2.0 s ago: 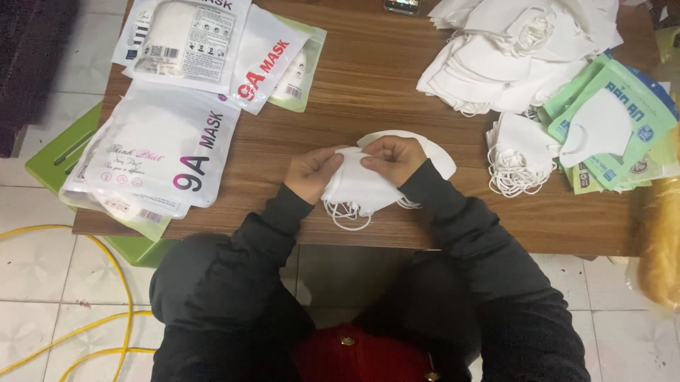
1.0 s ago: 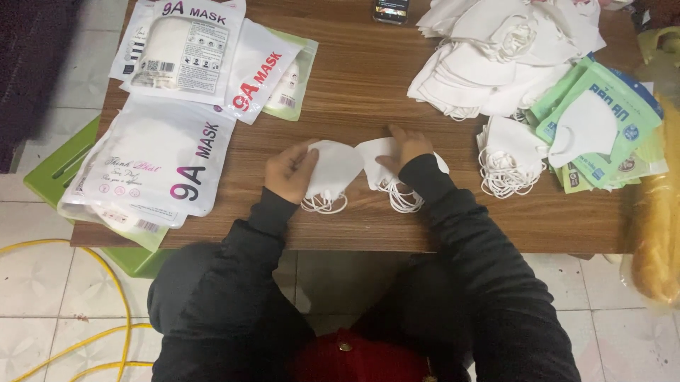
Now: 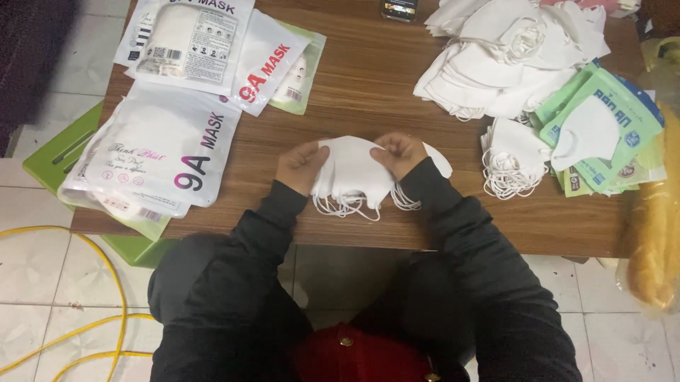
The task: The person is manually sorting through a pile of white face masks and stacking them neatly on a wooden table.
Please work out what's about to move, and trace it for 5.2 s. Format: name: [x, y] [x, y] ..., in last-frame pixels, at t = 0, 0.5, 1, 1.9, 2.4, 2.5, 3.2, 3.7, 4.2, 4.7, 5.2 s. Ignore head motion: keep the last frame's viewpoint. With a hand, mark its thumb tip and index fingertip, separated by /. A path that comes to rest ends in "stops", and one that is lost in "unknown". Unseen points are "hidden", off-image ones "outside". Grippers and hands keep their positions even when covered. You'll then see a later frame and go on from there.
gathered stack of white masks: [338, 176] [347, 176] [348, 175] [345, 176] [348, 182] [350, 182] [352, 181] [353, 182] [346, 177] [350, 183] [353, 177]
white face mask: [435, 161] [435, 161] [409, 160] [412, 145] [364, 177] [363, 178] hidden hidden hidden hidden hidden
white face mask: hidden hidden hidden hidden [428, 152] [428, 152] [428, 152] [412, 155] [412, 143] [372, 180] [363, 173]
left hand: [329, 146]/[330, 142] [330, 149]/[330, 145] [330, 149]/[332, 143] [327, 148]/[329, 144] [336, 150]/[336, 145] [340, 151]/[339, 146] [339, 155]/[339, 148] [338, 155]/[338, 149] [330, 150]/[328, 144] [344, 156]/[342, 150] [339, 154]/[338, 145]
right hand: [367, 152]/[372, 146] [369, 154]/[369, 149] [403, 161]/[419, 135] [420, 128]/[424, 123] [368, 160]/[371, 161] [365, 159]/[370, 162] [383, 140]/[386, 137] [407, 155]/[421, 127] [425, 123]/[425, 118] [369, 162]/[372, 157] [357, 167]/[367, 139]

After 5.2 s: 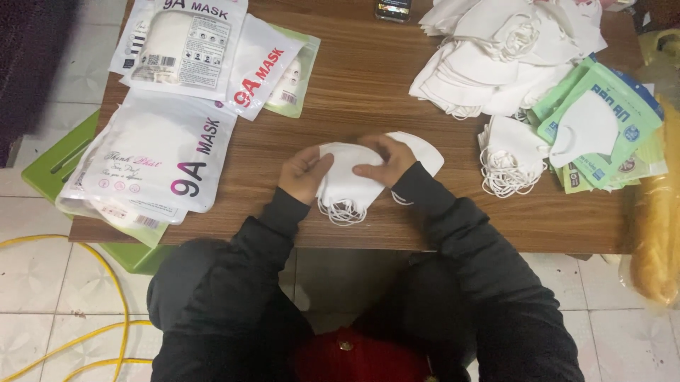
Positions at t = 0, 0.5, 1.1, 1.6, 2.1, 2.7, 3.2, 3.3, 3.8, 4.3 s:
white face mask: [421, 151] [421, 151] [405, 157] [391, 155] [358, 181] hidden hidden hidden hidden hidden
white face mask: hidden hidden hidden hidden [432, 157] [403, 160] [402, 159] [402, 159] [403, 160] [383, 174]
left hand: [334, 156]/[333, 147] [340, 170]/[349, 156] [330, 164]/[337, 147] [332, 157]/[333, 147] [337, 158]/[338, 158] [336, 160]/[335, 161] [337, 160]/[338, 160] [338, 161]/[339, 161] [334, 158]/[325, 158] [335, 154]/[332, 154]
right hand: [352, 169]/[361, 140] [361, 160]/[362, 153] [408, 152]/[419, 137] [399, 136]/[405, 129] [369, 149]/[372, 144] [399, 155]/[414, 129] [404, 155]/[413, 136] [405, 155]/[412, 136] [411, 139]/[413, 131] [377, 155]/[380, 150]

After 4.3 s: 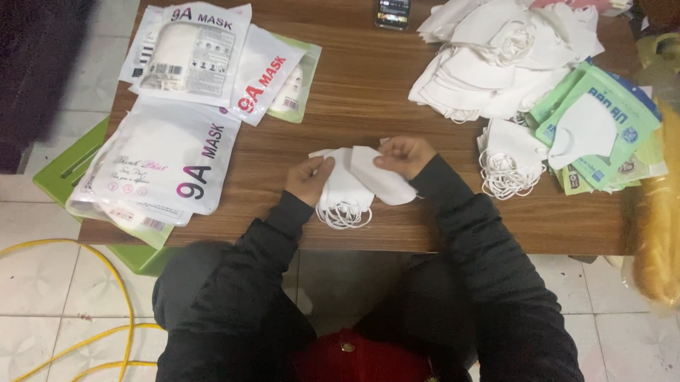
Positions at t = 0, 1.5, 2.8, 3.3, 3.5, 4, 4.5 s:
white face mask: [380, 177] [364, 193] hidden hidden hidden hidden hidden
white face mask: hidden [419, 155] [400, 164] [398, 143] [377, 173] [361, 182] [356, 179]
left hand: [333, 158]/[331, 159] [342, 164]/[344, 165] [334, 162]/[337, 162] [321, 154]/[321, 153] [328, 156]/[331, 156] stops
right hand: [375, 159]/[378, 154] [361, 172]/[364, 168] [403, 159]/[414, 149] [404, 135]/[409, 130] [377, 159]/[379, 158] [361, 169]/[365, 169] [365, 161]/[368, 160]

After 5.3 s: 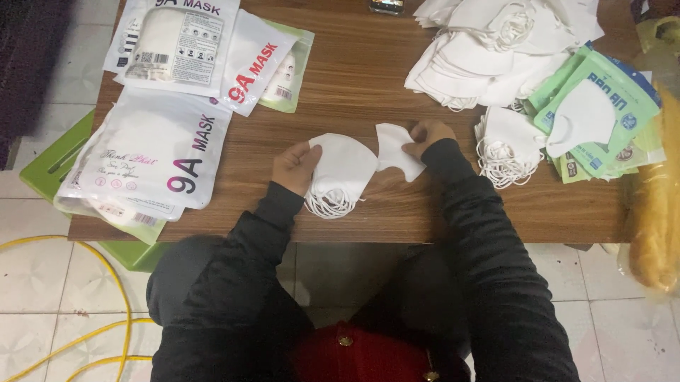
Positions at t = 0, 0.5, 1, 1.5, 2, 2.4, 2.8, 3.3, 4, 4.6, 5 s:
gathered stack of white masks: [341, 171] [336, 170] [341, 174] [310, 147] [318, 153] [326, 157] [326, 157] [327, 157] [329, 158] [330, 159] [334, 170]
white face mask: [398, 150] [395, 125] [350, 168] hidden hidden hidden hidden hidden hidden hidden hidden
small pile of white masks: [509, 145] [509, 145] [509, 145] [509, 145] [494, 132] [463, 142] [453, 149] [465, 125] [440, 137] stops
white face mask: hidden hidden hidden hidden hidden hidden hidden hidden [498, 110] [494, 103] [368, 184]
green Bao An mask packet: [594, 110] [594, 110] [594, 110] [594, 110] [594, 110] [594, 110] [575, 154] stops
left hand: [319, 144]/[321, 141] [314, 145]/[317, 143] [325, 147]/[327, 144] [276, 123]/[276, 115] [289, 127]/[292, 122] [300, 131]/[301, 125] [299, 131]/[301, 125] [299, 131]/[302, 126] [305, 132]/[308, 128] [305, 137]/[312, 130] [324, 145]/[325, 138]
right hand: [406, 145]/[414, 135] [408, 118]/[410, 114] [355, 158]/[361, 153] [400, 121]/[403, 118] [453, 138]/[453, 127] [468, 127]/[492, 111] [448, 138]/[486, 124] [437, 133]/[476, 99] [464, 137]/[451, 95] [513, 84]/[504, 73] [368, 151]/[370, 140]

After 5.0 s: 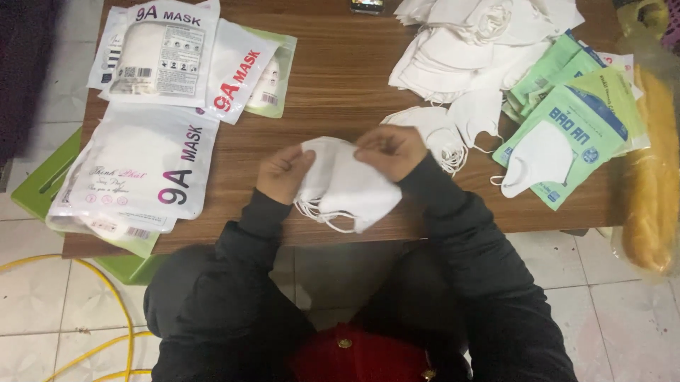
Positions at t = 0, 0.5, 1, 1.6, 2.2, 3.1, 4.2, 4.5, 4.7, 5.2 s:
gathered stack of white masks: [324, 175] [337, 186] [319, 164] [325, 173] [326, 173] stops
white face mask: hidden hidden hidden [415, 125] [423, 114] [343, 176] hidden hidden hidden hidden
white face mask: [477, 115] [477, 115] [477, 115] [477, 115] [477, 115] [477, 115] [458, 119] [468, 117] [476, 118] [469, 131]
left hand: [312, 151]/[313, 144] [332, 165]/[334, 157] [288, 141]/[290, 134] [302, 149]/[306, 144] [305, 150]/[307, 144] [312, 152]/[316, 146] stops
right hand: [357, 154]/[357, 143] [342, 162]/[342, 156] [424, 127]/[418, 104] [422, 137]/[416, 118] [423, 111]/[433, 95] [338, 159]/[341, 154] [465, 121]/[467, 118] [449, 121]/[456, 114] [451, 122]/[453, 119] [462, 134]/[466, 116]

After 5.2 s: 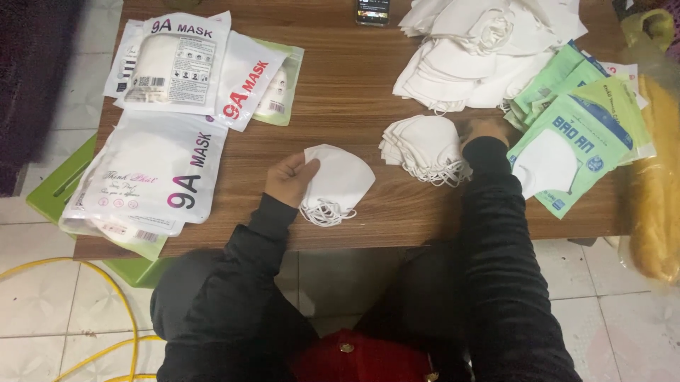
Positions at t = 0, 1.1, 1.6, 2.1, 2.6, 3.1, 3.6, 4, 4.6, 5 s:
gathered stack of white masks: [337, 180] [342, 193] [337, 178] [326, 168] [289, 150] [327, 178] [330, 186] [325, 182] [331, 192] [316, 194]
small pile of white masks: [423, 147] [423, 147] [438, 145] [465, 144] stops
white face mask: [474, 140] [357, 187] hidden hidden hidden hidden hidden hidden hidden hidden
thin bundle of white masks: hidden hidden hidden hidden [341, 181] [381, 155] [376, 160] stops
white face mask: hidden hidden hidden hidden hidden hidden [385, 146] [372, 161] [344, 182] [265, 137]
left hand: [317, 162]/[319, 156] [337, 172]/[333, 165] [314, 159]/[313, 154] [298, 148]/[296, 143] [259, 134]/[256, 132] [308, 157]/[307, 155] [310, 165]/[307, 163] [310, 159]/[315, 157] [323, 163]/[326, 162] [227, 136]/[228, 129]
right hand: [467, 143]/[471, 126] [342, 163]/[342, 150] [411, 165]/[411, 139] [442, 116]/[440, 109] [317, 199]/[324, 194] [390, 152]/[396, 126] [397, 146]/[400, 130] [375, 138]/[378, 128] [343, 162]/[346, 154] [313, 176]/[323, 156]

